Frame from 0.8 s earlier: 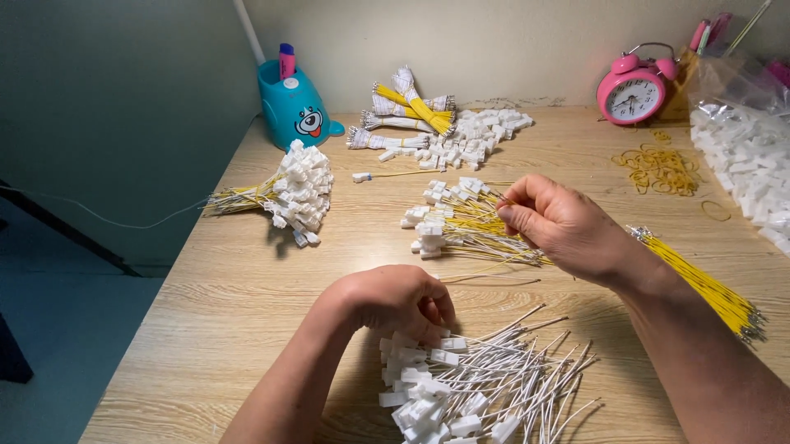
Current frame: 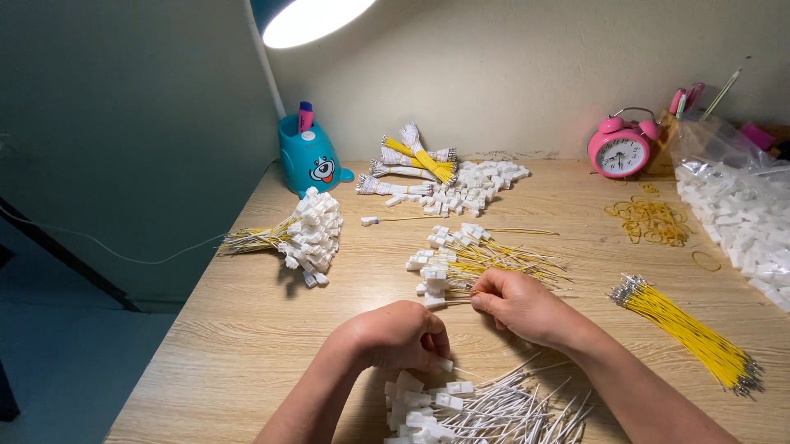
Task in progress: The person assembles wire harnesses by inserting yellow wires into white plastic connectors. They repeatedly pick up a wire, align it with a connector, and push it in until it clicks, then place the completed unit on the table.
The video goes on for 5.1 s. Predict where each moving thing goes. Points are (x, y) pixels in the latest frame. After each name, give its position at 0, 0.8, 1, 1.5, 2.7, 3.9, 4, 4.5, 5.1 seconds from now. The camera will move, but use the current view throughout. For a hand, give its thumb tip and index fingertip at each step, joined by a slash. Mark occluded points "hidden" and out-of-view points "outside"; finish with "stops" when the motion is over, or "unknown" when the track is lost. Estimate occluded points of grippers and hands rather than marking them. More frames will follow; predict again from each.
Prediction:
white connector with white wire: (444, 364) (452, 292) (448, 287) (454, 283) (458, 281) (455, 277) (454, 275) (457, 279) (462, 284)
thin yellow wire: (470, 296) (466, 292) (464, 285) (473, 275) (473, 276) (476, 273) (476, 273) (473, 276) (471, 278)
left hand: (438, 370)/(443, 360) (457, 289)/(460, 284) (455, 280)/(455, 280) (450, 277)/(456, 274) (453, 277)/(458, 270) (448, 271)/(455, 264) (447, 270)/(454, 264) (450, 274)/(458, 266) (456, 281)/(461, 271)
right hand: (474, 300)/(477, 307) (469, 298)/(467, 297) (470, 287)/(467, 290) (479, 280)/(479, 279) (487, 281)/(483, 285) (483, 278)/(486, 284) (482, 278)/(485, 283) (478, 281)/(482, 284) (474, 281)/(477, 284)

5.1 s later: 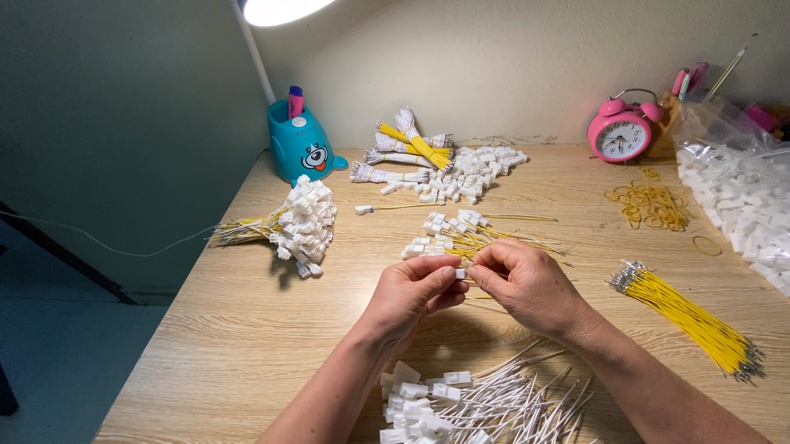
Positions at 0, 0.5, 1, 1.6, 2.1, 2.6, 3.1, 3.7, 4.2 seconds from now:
white connector with white wire: (460, 274) (460, 276) (433, 295) (433, 297) hidden hidden hidden hidden hidden
thin yellow wire: (469, 268) (470, 272) (470, 298) (478, 301) hidden hidden hidden hidden hidden
white connector with white wire: (458, 377) (458, 377) (458, 377) (462, 379) (461, 296) (458, 277) stops
thin yellow wire: hidden hidden (509, 214) (482, 240) (483, 259) (473, 269) stops
left hand: (454, 270)/(458, 260) (452, 273)/(457, 263) (439, 266)/(440, 251) (460, 385)/(458, 373) (456, 297)/(458, 289) (458, 274)/(458, 269) (454, 268)/(456, 265) stops
right hand: (473, 270)/(475, 273) (466, 276)/(470, 282) (508, 233)/(499, 224) (486, 251)/(480, 244) (485, 263)/(477, 262) (479, 278)/(482, 286) (478, 273)/(481, 278) stops

